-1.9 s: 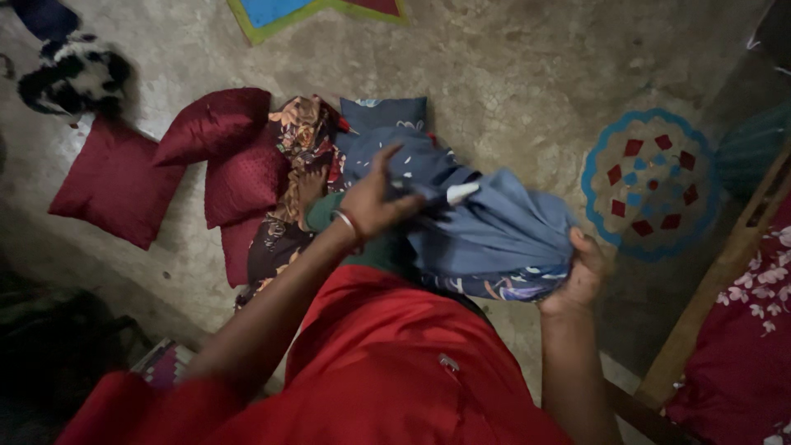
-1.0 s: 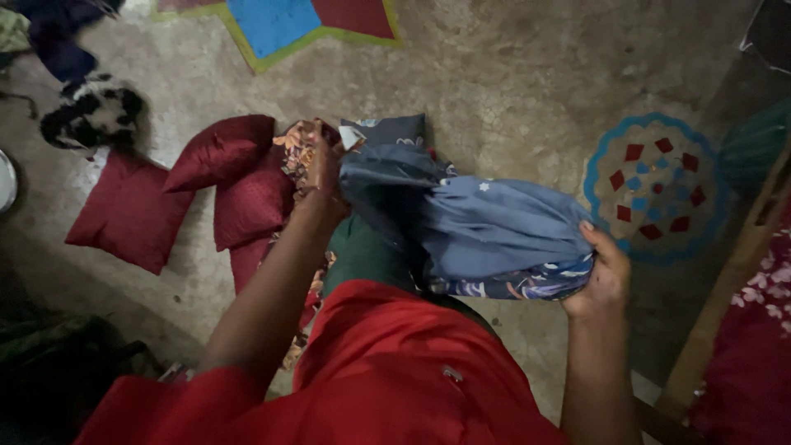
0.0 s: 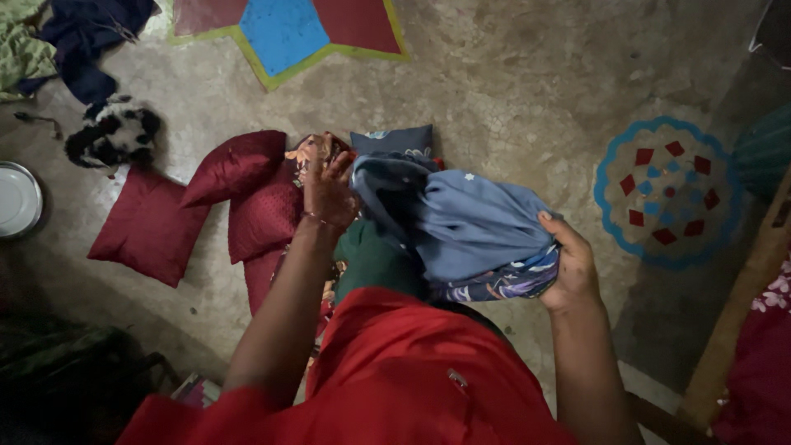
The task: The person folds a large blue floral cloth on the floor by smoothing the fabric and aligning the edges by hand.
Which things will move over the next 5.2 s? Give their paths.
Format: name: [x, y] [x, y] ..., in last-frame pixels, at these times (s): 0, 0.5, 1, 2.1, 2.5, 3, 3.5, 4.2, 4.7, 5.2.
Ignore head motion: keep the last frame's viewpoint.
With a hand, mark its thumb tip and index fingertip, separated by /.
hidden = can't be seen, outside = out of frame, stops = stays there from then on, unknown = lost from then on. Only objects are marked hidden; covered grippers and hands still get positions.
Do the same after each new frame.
large blue floral cloth: [457, 229] [437, 212] [448, 201] [381, 211] [370, 224] [365, 230] [420, 236] [392, 223] [390, 222] [446, 219]
left hand: [321, 155]/[359, 157] [432, 219]/[427, 183] [260, 142]/[254, 135] [441, 250]/[436, 241] [457, 269]/[453, 255] [455, 267]/[453, 255] [304, 204]/[305, 191] [467, 249]/[468, 223] [465, 267]/[466, 239] [368, 256]/[359, 234]
right hand: [547, 213]/[516, 205] [413, 262]/[435, 248] [650, 201]/[659, 200] [502, 210]/[500, 213] [492, 211]/[491, 213] [467, 222]/[469, 220] [559, 200]/[554, 205] [527, 191]/[522, 202] [533, 186]/[526, 194] [651, 153]/[629, 165]

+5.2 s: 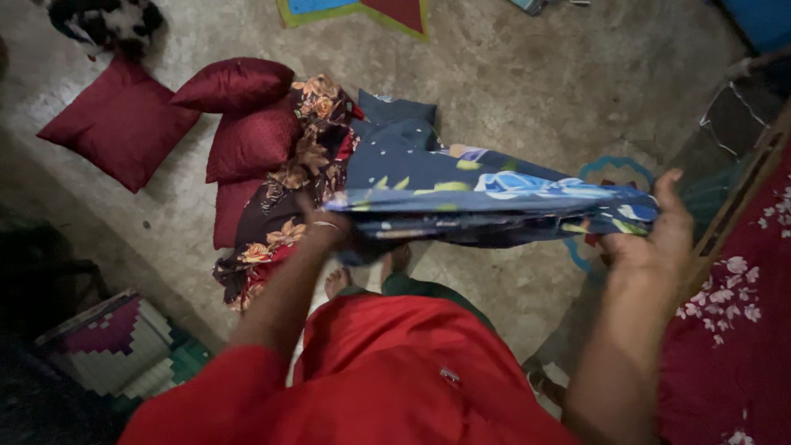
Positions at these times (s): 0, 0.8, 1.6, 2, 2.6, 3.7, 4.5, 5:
large blue floral cloth: [457, 198] [439, 207] [420, 195] [425, 201] [434, 224] [392, 202] [413, 209] [432, 223]
left hand: [363, 220]/[358, 196] [272, 228]/[264, 218] [437, 220]/[412, 189] [423, 231]/[421, 224] [418, 178]/[420, 167] [325, 186]/[321, 182] [220, 191]/[218, 195] [229, 201]/[226, 191]
right hand: [676, 173]/[646, 183] [676, 190]/[655, 194] [421, 248]/[430, 248] [448, 249]/[446, 253] [433, 272]/[439, 281] [424, 252]/[430, 237] [663, 191]/[646, 192] [690, 234]/[676, 222]

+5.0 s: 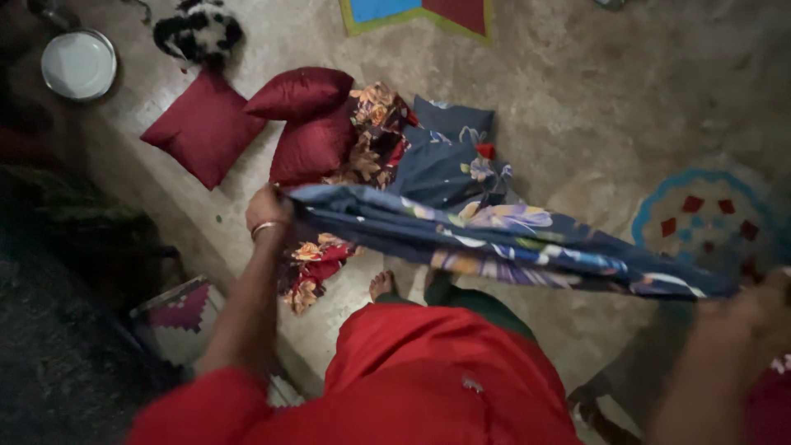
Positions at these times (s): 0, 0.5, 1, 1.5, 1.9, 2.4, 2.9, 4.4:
large blue floral cloth: [476, 235] [462, 221] [449, 190] [408, 199] [364, 204] [348, 208] [380, 202] [348, 241]
left hand: [283, 200]/[281, 191] [238, 101]/[234, 103] [503, 222]/[507, 216] [492, 262]/[479, 251] [430, 254]/[424, 250] [400, 245]/[411, 251] [361, 244]/[366, 242] [415, 311]/[417, 310]
right hand: [782, 269]/[765, 253] outside [693, 227]/[680, 233] [520, 218]/[505, 219] [445, 238]/[433, 221] [416, 257]/[409, 224] [470, 192]/[455, 185] [479, 220]/[473, 211]

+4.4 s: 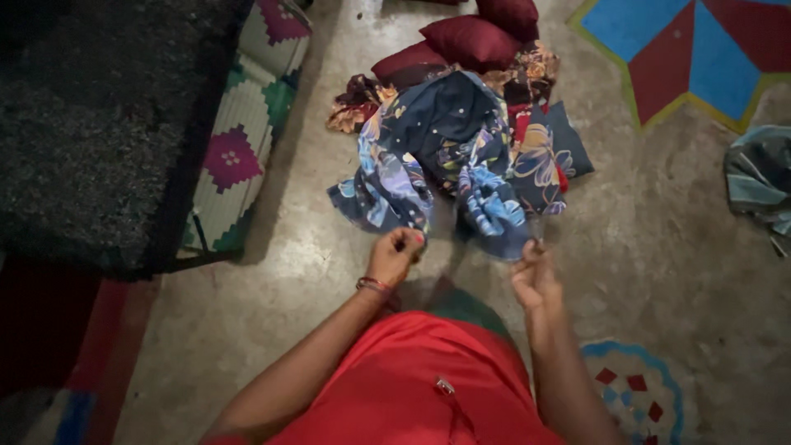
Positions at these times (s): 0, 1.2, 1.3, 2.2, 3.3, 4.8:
large blue floral cloth: [439, 142] [456, 139] [451, 141] [421, 151] [314, 146] [269, 114]
left hand: [418, 235]/[419, 238] [361, 179]/[360, 179] [340, 167]/[339, 167] [259, 225]/[266, 223] [214, 284]/[239, 286] [42, 234]/[37, 232]
right hand: [527, 240]/[529, 233] [553, 215]/[554, 213] [559, 195]/[563, 192] [463, 213]/[458, 201] [363, 123]/[358, 124] [325, 150]/[292, 126]

